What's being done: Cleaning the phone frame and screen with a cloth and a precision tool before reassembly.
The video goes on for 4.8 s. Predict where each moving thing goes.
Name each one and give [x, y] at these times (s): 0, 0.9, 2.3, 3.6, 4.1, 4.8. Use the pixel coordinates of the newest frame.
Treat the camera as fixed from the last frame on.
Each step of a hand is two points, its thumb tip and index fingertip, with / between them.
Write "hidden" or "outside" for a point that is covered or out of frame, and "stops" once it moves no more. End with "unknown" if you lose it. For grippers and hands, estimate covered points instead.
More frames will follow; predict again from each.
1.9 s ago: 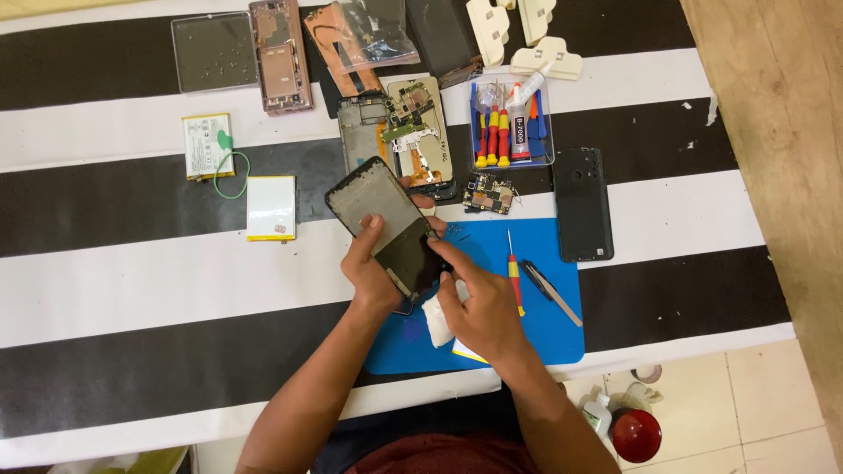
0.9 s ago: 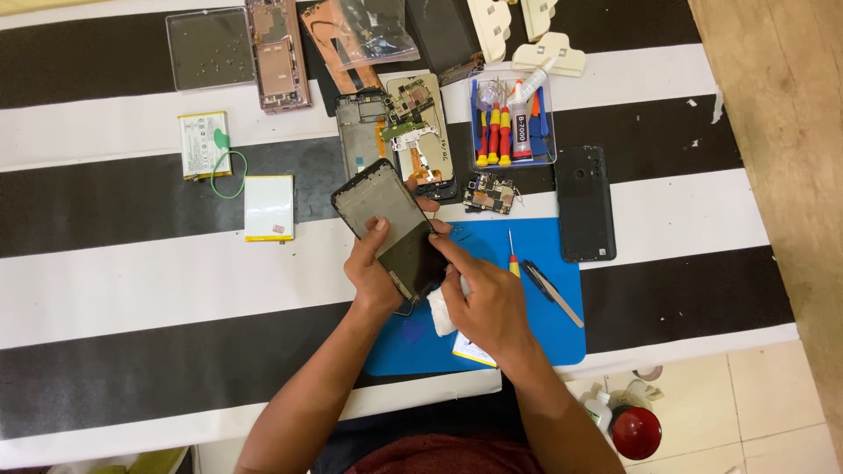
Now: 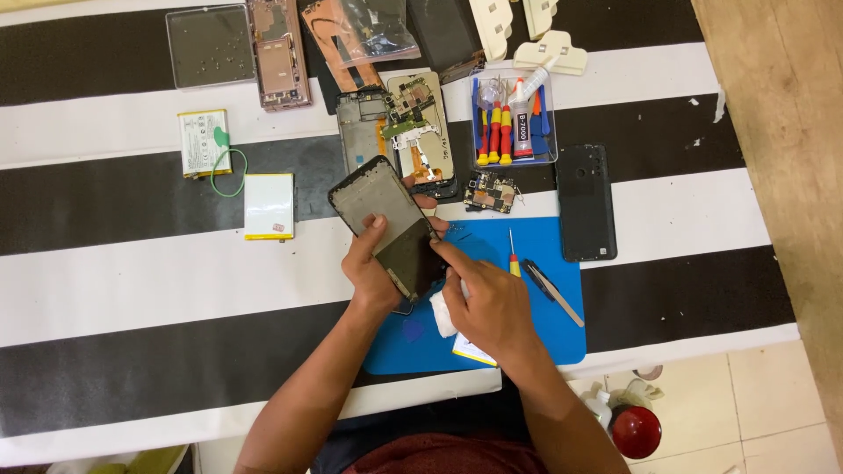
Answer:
black and grey phone frame: [389, 229] [387, 230] [363, 228] [413, 277] [421, 263] [426, 260]
white cleaning cloth: [444, 313] [442, 318] [447, 249] [484, 287] [476, 255] [491, 206]
left hand: [382, 220]/[409, 176] [381, 226]/[408, 177] [345, 226]/[374, 171] [466, 321]/[381, 201] [377, 195]/[450, 189] [414, 194]/[449, 182]
right hand: [453, 271]/[436, 247] [451, 278]/[432, 247] [458, 264]/[435, 255] [487, 233]/[475, 230] [470, 216]/[459, 213] [501, 199]/[500, 184]

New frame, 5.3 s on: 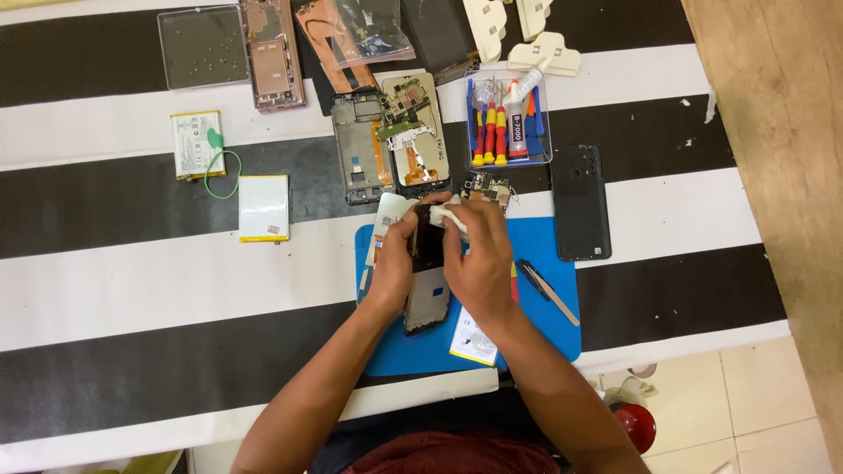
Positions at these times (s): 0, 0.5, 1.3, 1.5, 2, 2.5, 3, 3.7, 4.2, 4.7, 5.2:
white cleaning cloth: [448, 217] [436, 224] [427, 232] [478, 219] [480, 217] [446, 219] [430, 229] [446, 221] [496, 214] [448, 229] [420, 248]
left hand: [407, 210]/[441, 192] [418, 224]/[448, 198] [402, 209]/[441, 186] [398, 203]/[442, 186] [395, 198]/[442, 181] [401, 211]/[438, 188] [408, 218]/[448, 196] [387, 209]/[429, 186] [385, 207]/[424, 186] [388, 205]/[432, 183] [397, 200]/[413, 189]
right hand: [450, 218]/[446, 206] [438, 229]/[427, 212] [437, 239]/[420, 226] [485, 220]/[475, 205] [484, 221]/[481, 205] [442, 227]/[439, 211] [435, 234]/[420, 222] [456, 229]/[439, 219] [503, 214]/[498, 199] [457, 233]/[449, 224] [422, 247]/[418, 241]

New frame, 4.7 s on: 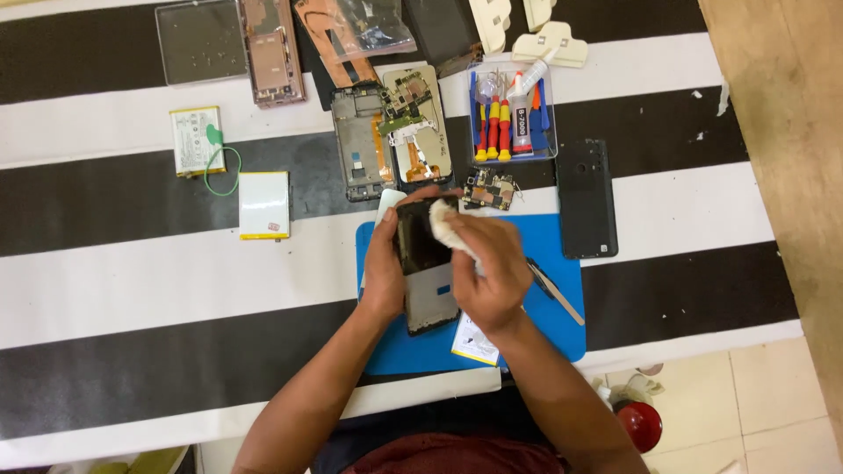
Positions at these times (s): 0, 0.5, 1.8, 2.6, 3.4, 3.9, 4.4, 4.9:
black and grey phone frame: [428, 266] [430, 269] [423, 262] [421, 259] [425, 269] [413, 255] [410, 256] [419, 254]
white cleaning cloth: [449, 229] [420, 248] [479, 227] [468, 222] [442, 229] [439, 272] [450, 274] [411, 276]
left hand: [388, 204]/[433, 181] [398, 199]/[415, 187] [383, 198]/[427, 175] [372, 198]/[421, 176] [396, 200]/[416, 185] [371, 191]/[391, 173] [355, 195]/[402, 168] [371, 197]/[413, 172]
right hand: [458, 233]/[449, 224] [422, 247]/[418, 241] [485, 220]/[491, 209] [465, 224]/[477, 206] [454, 236]/[440, 232] [449, 278]/[439, 273] [456, 277]/[444, 278] [421, 283]/[402, 285]

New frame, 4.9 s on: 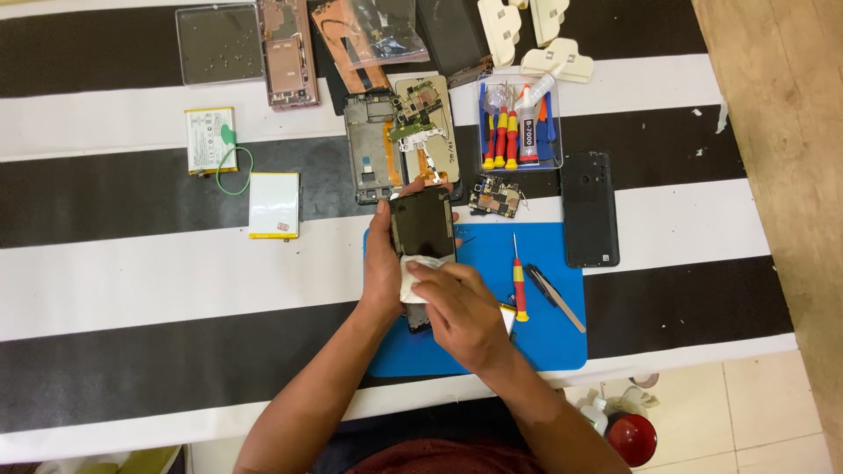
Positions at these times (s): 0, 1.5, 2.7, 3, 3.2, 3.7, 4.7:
black and grey phone frame: [425, 255] [429, 265] [427, 257] [427, 256] [431, 256] [425, 256] [400, 245]
white cleaning cloth: [419, 276] [437, 250] [450, 282] [452, 302] [474, 282] [456, 265] [477, 271]
left hand: [381, 198]/[422, 175] [400, 183]/[423, 181] [394, 212]/[417, 185] [390, 211]/[413, 185] [393, 214]/[416, 189] [392, 213]/[413, 186] [338, 198]/[380, 171]
right hand: [428, 283]/[410, 285] [456, 260]/[432, 251] [456, 290]/[454, 265] [456, 311]/[453, 284] [473, 277]/[478, 260] [452, 262]/[452, 247] [469, 268]/[467, 256]

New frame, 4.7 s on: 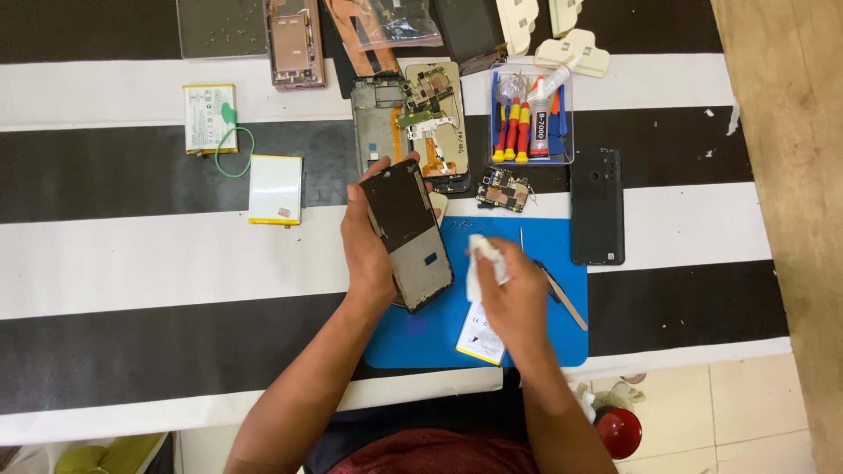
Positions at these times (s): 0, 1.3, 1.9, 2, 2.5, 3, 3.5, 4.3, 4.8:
black and grey phone frame: [407, 234] [432, 224] [431, 217] [425, 218] [418, 217] [402, 212] [406, 212] [485, 280] [463, 260]
white cleaning cloth: [483, 263] [516, 260] stops
metal tweezers: [562, 298] [562, 298] [558, 290] [554, 292] [596, 288] [584, 265] [584, 265] [578, 254] [549, 280]
small black phone component: hidden hidden hidden hidden hidden hidden hidden [534, 262] [505, 248]
left hand: [345, 184]/[389, 157] [447, 219]/[464, 186] [445, 213]/[452, 177] [436, 211]/[451, 179] [426, 208]/[440, 179] [413, 213]/[424, 171] [416, 213]/[432, 178] [489, 305]/[520, 256] [474, 284]/[492, 231]
right hand: [476, 261]/[474, 248] [448, 280]/[435, 275] [553, 322]/[569, 308] [557, 317]/[569, 307] [592, 284]/[600, 279] [581, 262]/[586, 259] [581, 264]/[586, 260] [558, 257]/[574, 249] [526, 257]/[528, 257]

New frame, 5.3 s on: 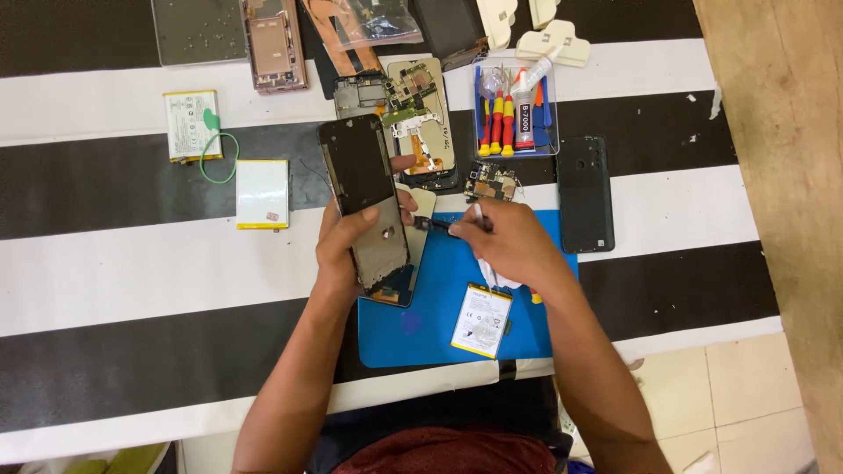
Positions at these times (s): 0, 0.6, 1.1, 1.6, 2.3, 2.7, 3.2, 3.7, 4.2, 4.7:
black and grey phone frame: [367, 204] [372, 205] [391, 213] [386, 211] [389, 211] [393, 216] [383, 211] [392, 213] stops
white cleaning cloth: [493, 267] [493, 267] [493, 267] [493, 243] [606, 229] [633, 223] stops
metal tweezers: [485, 246] [484, 254] [524, 286] [515, 256] [661, 246] [643, 253] [544, 251] [499, 205] [487, 194] [489, 192]
small black phone component: [436, 225] [420, 235] hidden hidden hidden hidden hidden hidden hidden hidden
left hand: [378, 212]/[389, 155] [383, 209]/[401, 165] [355, 208]/[419, 183] [369, 203]/[412, 177] [374, 203]/[416, 178] [377, 206]/[424, 180] [351, 204]/[403, 170] [366, 206]/[414, 175] [366, 213]/[409, 187] [360, 202]/[415, 184]
right hand: [459, 232]/[459, 237] [460, 242]/[459, 222] [507, 290]/[508, 276] [495, 274]/[508, 250] [632, 242]/[627, 251] [620, 246]/[627, 241] [558, 239]/[501, 252] [475, 219]/[481, 211] [462, 202]/[469, 194] [461, 206]/[469, 198]

